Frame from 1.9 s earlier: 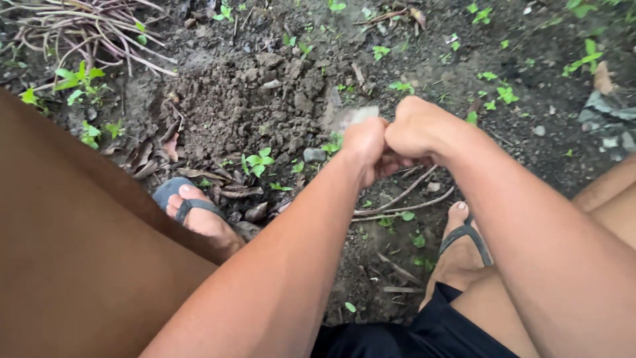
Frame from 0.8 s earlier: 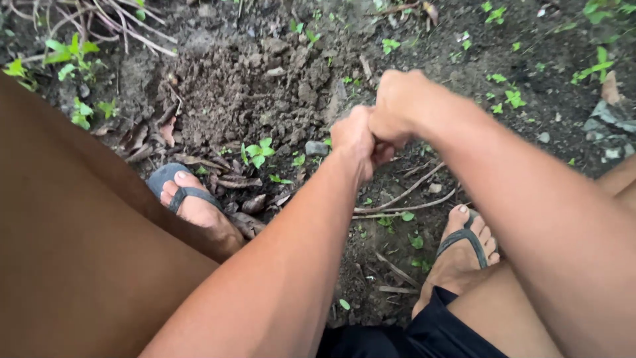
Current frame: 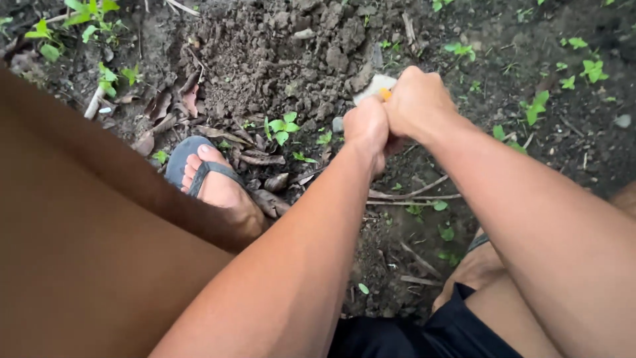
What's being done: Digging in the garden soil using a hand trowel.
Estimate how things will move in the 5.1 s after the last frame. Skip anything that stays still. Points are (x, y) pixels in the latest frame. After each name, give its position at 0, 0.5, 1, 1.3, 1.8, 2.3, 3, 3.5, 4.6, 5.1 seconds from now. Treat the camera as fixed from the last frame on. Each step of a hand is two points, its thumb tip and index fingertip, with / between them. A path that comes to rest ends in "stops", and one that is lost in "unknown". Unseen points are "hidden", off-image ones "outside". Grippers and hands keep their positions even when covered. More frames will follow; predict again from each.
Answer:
hand trowel with orange handle: (385, 94) (391, 92) (391, 86) (391, 87) (449, 100) (445, 113) (425, 100) (406, 103) (436, 84) (452, 102)
left hand: (386, 95)/(397, 104) (404, 88)/(414, 106) (391, 95)/(403, 108) (397, 92)/(407, 109) (435, 100)/(439, 129) (437, 111)/(447, 136) (432, 108)/(445, 123) (410, 111)/(419, 135) (415, 96)/(435, 118) (434, 112)/(440, 127)
right hand: (383, 106)/(405, 99) (403, 124)/(395, 109) (403, 126)/(410, 113) (415, 123)/(412, 108) (467, 102)/(478, 89) (469, 106)/(463, 100) (435, 107)/(459, 94) (404, 116)/(413, 118) (447, 94)/(451, 75) (477, 103)/(474, 93)

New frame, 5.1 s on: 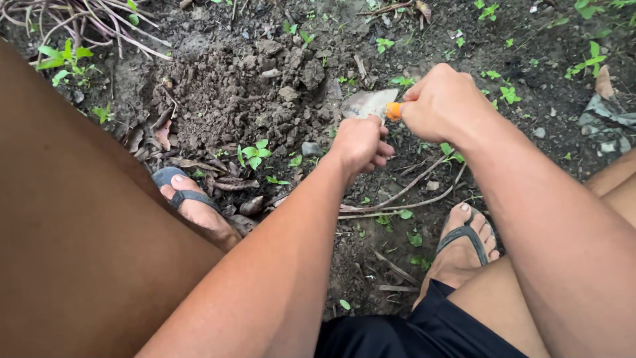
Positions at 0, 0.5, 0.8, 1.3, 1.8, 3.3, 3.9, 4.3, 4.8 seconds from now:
hand trowel with orange handle: (391, 110) (383, 111) (383, 109) (372, 108) (353, 97) (389, 100) (382, 95) (379, 93) (371, 85)
left hand: (377, 121)/(386, 133) (388, 120)/(399, 132) (386, 123)/(400, 134) (373, 118)/(382, 129) (353, 103)/(369, 112) (381, 103)/(399, 115) (384, 102)/(399, 114) (376, 99)/(393, 110) (360, 91)/(387, 103)
right hand: (408, 109)/(406, 100) (396, 115)/(397, 103) (391, 121)/(396, 107) (372, 115)/(383, 111) (355, 105)/(362, 98) (396, 112)/(401, 101) (385, 106)/(386, 101) (382, 105)/(383, 98) (366, 98)/(377, 93)

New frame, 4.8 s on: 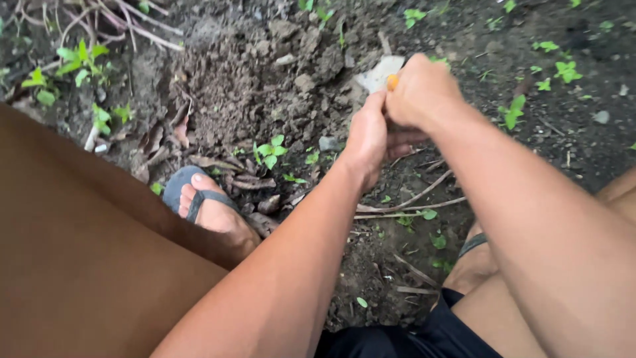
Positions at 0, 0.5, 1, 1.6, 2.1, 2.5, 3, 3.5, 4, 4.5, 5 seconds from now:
hand trowel with orange handle: (392, 82) (384, 70) (364, 66) (379, 79) (435, 116) (420, 121) (412, 124) (388, 117) (385, 110) (373, 107) (367, 95)
left hand: (379, 89)/(409, 102) (370, 88)/(379, 90) (355, 83)/(376, 91) (365, 85)/(392, 89) (419, 109)/(450, 119) (413, 116)/(439, 126) (405, 122)/(429, 130) (389, 121)/(419, 123) (381, 115)/(415, 123) (373, 113)/(397, 122) (364, 103)/(388, 117)
right hand: (386, 96)/(400, 89) (394, 76)/(400, 64) (367, 90)/(370, 75) (389, 96)/(381, 85) (452, 112)/(446, 124) (436, 122)/(429, 113) (422, 126)/(421, 128) (398, 121)/(423, 116) (386, 118)/(413, 114) (374, 112)/(385, 117) (374, 103)/(380, 108)

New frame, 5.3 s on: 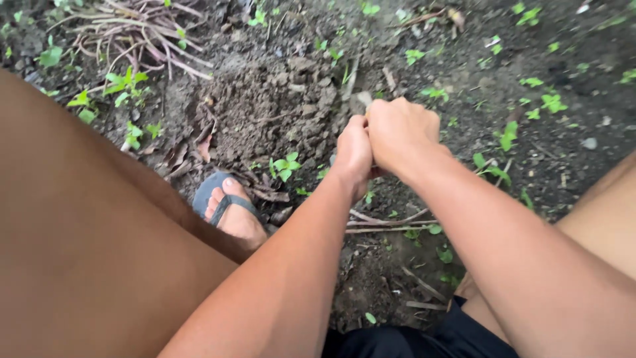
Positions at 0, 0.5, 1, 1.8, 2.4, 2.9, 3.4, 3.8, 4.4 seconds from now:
hand trowel with orange handle: (365, 102) (418, 111) (414, 124) (409, 117) (404, 109) (389, 108) (382, 105) (389, 119) (388, 122)
left hand: (365, 116)/(386, 128) (420, 117)/(438, 134) (429, 127)/(436, 144) (410, 121)/(429, 136) (394, 113)/(419, 133) (393, 108)/(414, 127) (388, 111)/(404, 129) (379, 114)/(403, 128) (385, 121)/(407, 142)
right hand: (375, 126)/(382, 128) (423, 123)/(427, 115) (420, 149)/(419, 140) (408, 133)/(425, 129) (400, 120)/(411, 119) (391, 112)/(396, 111) (383, 121)/(390, 119) (393, 147)/(395, 139) (404, 151)/(404, 134)

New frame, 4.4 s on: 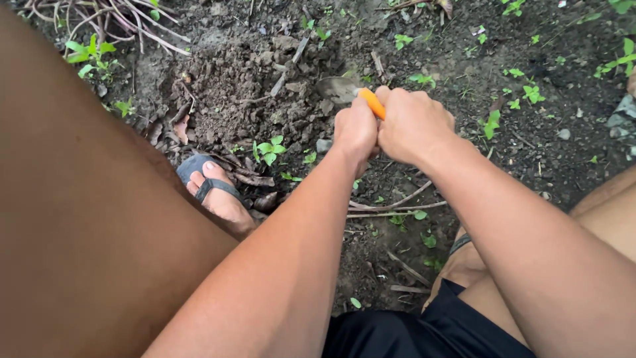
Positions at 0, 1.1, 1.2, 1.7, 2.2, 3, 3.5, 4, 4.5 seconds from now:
hand trowel with orange handle: (365, 94) (317, 66) (312, 76) (308, 42) (324, 36) (343, 76) (381, 89) (357, 85) (382, 85)
flat gray stick: (289, 66) (289, 66) (289, 66) (289, 66) (276, 53) (339, 46) stops
left hand: (361, 94)/(382, 116) (326, 100)/(345, 120) (327, 101)/(345, 121) (331, 102)/(352, 121) (336, 103)/(351, 116) (349, 106)/(358, 127) (351, 109)/(364, 129) (354, 109)/(365, 130) (356, 114)/(368, 136)
right hand: (379, 120)/(380, 105) (343, 86)/(333, 64) (338, 94)/(325, 73) (330, 74)/(326, 43) (373, 52)/(336, 44) (369, 105)/(350, 77) (407, 112)/(393, 84) (374, 107)/(369, 83) (397, 105)/(391, 81)

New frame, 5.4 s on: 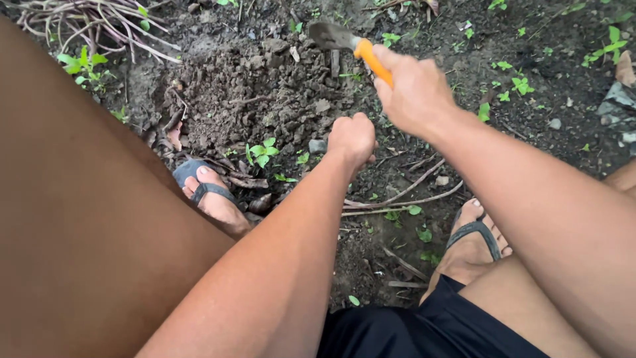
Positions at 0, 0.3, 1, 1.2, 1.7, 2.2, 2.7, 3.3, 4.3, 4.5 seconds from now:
hand trowel with orange handle: (363, 48) (369, 89) (365, 93) (368, 90) (355, 103) (379, 111) (390, 133) (388, 138) (361, 150) (351, 155)
left hand: (358, 118)/(370, 140) (357, 122)/(370, 143) (357, 122)/(369, 143) (358, 124)/(370, 145) (362, 133)/(371, 153) (367, 175)/(356, 174) (329, 186)/(311, 165) (327, 178)/(315, 154) (355, 150)/(383, 165) (376, 148)/(403, 145)
right hand: (375, 85)/(370, 55) (388, 113)/(376, 88) (381, 120)/(373, 98) (384, 109)/(375, 94) (376, 124)/(359, 99) (399, 121)/(408, 123) (422, 138)/(411, 118) (411, 135)/(424, 146) (375, 144)/(378, 147) (382, 147)/(377, 151)

